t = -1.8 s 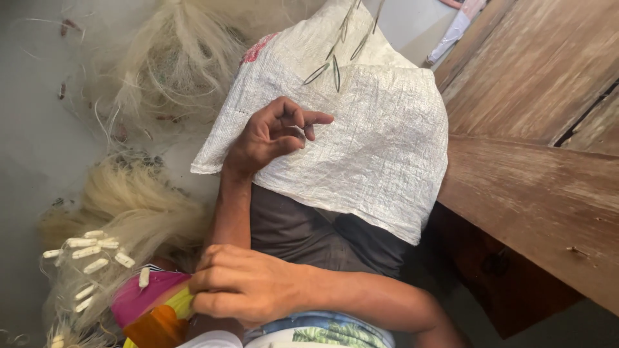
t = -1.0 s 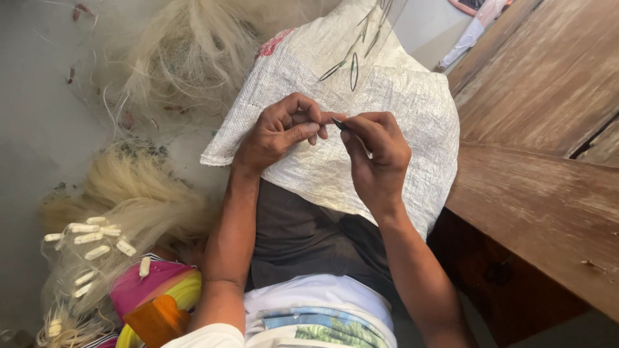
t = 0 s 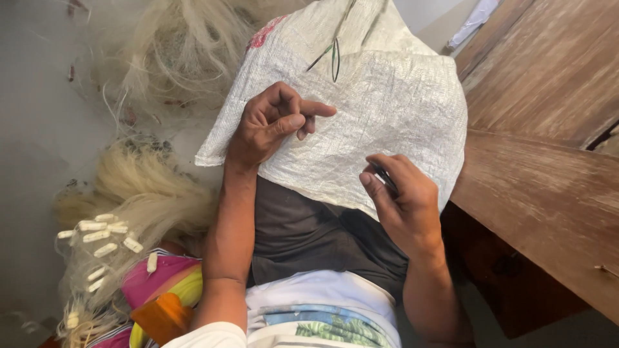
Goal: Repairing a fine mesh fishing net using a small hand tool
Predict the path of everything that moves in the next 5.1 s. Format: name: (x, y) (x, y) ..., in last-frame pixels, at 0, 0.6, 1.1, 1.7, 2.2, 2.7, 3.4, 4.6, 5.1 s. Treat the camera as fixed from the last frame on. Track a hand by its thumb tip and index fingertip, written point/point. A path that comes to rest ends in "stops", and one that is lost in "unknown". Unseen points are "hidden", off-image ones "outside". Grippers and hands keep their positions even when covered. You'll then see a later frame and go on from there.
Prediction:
small black netting needle: (383, 177) (397, 220) (403, 216) (416, 228) (365, 213) (359, 193) (380, 174) (361, 231) (318, 181)
fine mesh net with green loops: (319, 77) (323, 81) (322, 85) (327, 86) (316, 71) (332, 63) (348, 54) (352, 83) (356, 80)
left hand: (301, 118)/(292, 118) (307, 124)/(300, 125) (312, 132)/(302, 129) (307, 127)/(304, 130) (299, 113)/(294, 113) (311, 85)/(310, 85) (342, 82)/(332, 88) (342, 126)/(340, 120) (346, 110)/(340, 114)
right hand: (363, 175)/(367, 165) (375, 212)/(375, 212) (383, 206)/(388, 197) (399, 238)/(393, 235) (347, 211)/(343, 210) (344, 194)/(340, 194) (364, 176)/(362, 175) (345, 226)/(341, 222) (311, 179)/(301, 164)

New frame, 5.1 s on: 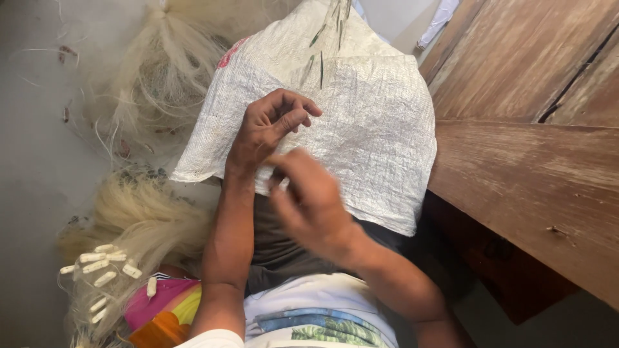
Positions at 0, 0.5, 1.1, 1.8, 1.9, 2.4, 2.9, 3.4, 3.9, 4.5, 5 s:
small black netting needle: (280, 178) (342, 109) (324, 109) (330, 112) (331, 112) (335, 114) (330, 108) (333, 108) (341, 110) (341, 109) (331, 103)
fine mesh net with green loops: (310, 84) (315, 83) (318, 85) (321, 84) (321, 84) (320, 83) (321, 82) stops
left hand: (305, 112)/(302, 117) (303, 101)/(304, 113) (304, 110)/(307, 113) (314, 111)/(320, 111) (317, 112)/(317, 116) (308, 108)/(308, 114) (306, 106)/(306, 113) (306, 106)/(308, 113) (308, 109)/(308, 114) (315, 103)/(319, 109) (318, 103)/(320, 106)
right hand: (273, 177)/(261, 164) (357, 110)/(338, 102) (337, 108)/(328, 103) (298, 112)/(299, 107) (313, 131)/(319, 121) (337, 112)/(336, 107) (336, 106)/(333, 104) (337, 104)/(335, 103) (334, 104)/(335, 102) (340, 106)/(345, 98) (343, 98)/(345, 92)

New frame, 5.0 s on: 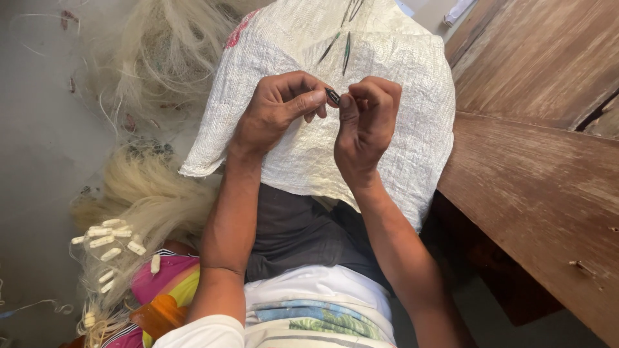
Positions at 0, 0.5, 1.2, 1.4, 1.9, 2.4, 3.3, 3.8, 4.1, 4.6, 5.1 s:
small black netting needle: (337, 99) (338, 84) hidden hidden hidden (377, 122) (375, 115) (375, 111) (380, 133) (378, 140) (377, 140)
fine mesh net with green loops: (332, 70) (333, 62) (321, 64) (327, 64) (328, 66) (322, 66) (318, 62) (313, 58) (313, 61) (308, 56) (307, 58)
left hand: (322, 95)/(325, 99) (332, 97)/(327, 109) (312, 101)/(308, 101) (312, 98)/(309, 101) (315, 101)/(310, 103) (312, 102)/(308, 102) (311, 93)/(307, 103) (308, 96)/(297, 101) (311, 97)/(309, 93) (296, 75)/(302, 83) (300, 73)/(296, 84)
right hand: (350, 93)/(353, 86) (333, 86)/(334, 70) (356, 87)/(360, 79) (341, 99)/(342, 91) (353, 109)/(355, 110) (381, 109)/(374, 113) (374, 107)/(374, 98) (355, 103)/(360, 105) (357, 124)/(359, 125) (353, 129)/(354, 131) (350, 128)/(351, 131)

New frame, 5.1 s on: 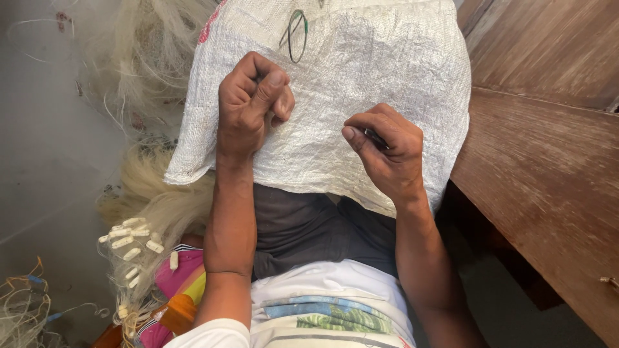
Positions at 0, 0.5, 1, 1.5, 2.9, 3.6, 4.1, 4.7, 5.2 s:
small black netting needle: (375, 138) (373, 135) (368, 134) (375, 144) (359, 200) hidden hidden (357, 209) (319, 164)
fine mesh net with green loops: (288, 54) (284, 53) (278, 51) (273, 51) (270, 59) (265, 91) (257, 94) (243, 78) (253, 73)
left hand: (282, 73)/(279, 84) (271, 69)/(276, 82) (253, 65)/(267, 84) (246, 63)/(261, 85) (246, 75)/(263, 96) (257, 115)/(268, 126) (253, 119)/(264, 131) (231, 114)/(244, 114) (256, 120)/(248, 116)
right hand: (345, 127)/(346, 130) (347, 124)/(349, 127) (346, 123)/(346, 124) (356, 133)/(358, 135) (337, 190)/(337, 186) (319, 213)/(314, 209) (323, 215)/(318, 217) (339, 203)/(340, 196) (328, 167)/(315, 156)

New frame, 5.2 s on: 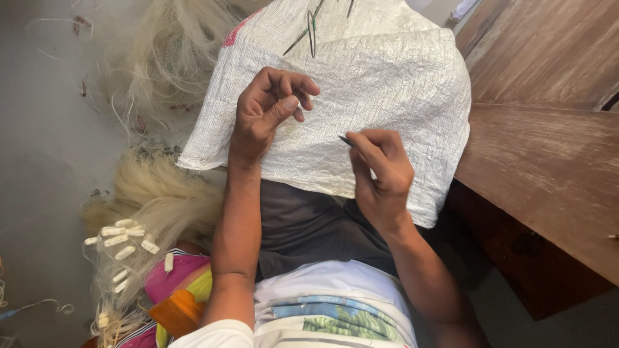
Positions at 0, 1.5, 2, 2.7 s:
small black netting needle: (350, 143) (323, 98) (316, 86) (322, 59)
fine mesh net with green loops: (299, 56) (301, 50) (299, 37) (318, 50)
left hand: (296, 98)/(287, 96) (281, 89)/(277, 87) (298, 82)/(274, 81) (326, 100)/(306, 92)
right hand: (356, 147)/(348, 134) (329, 92)/(333, 69) (321, 88)/(334, 58) (311, 67)/(316, 46)

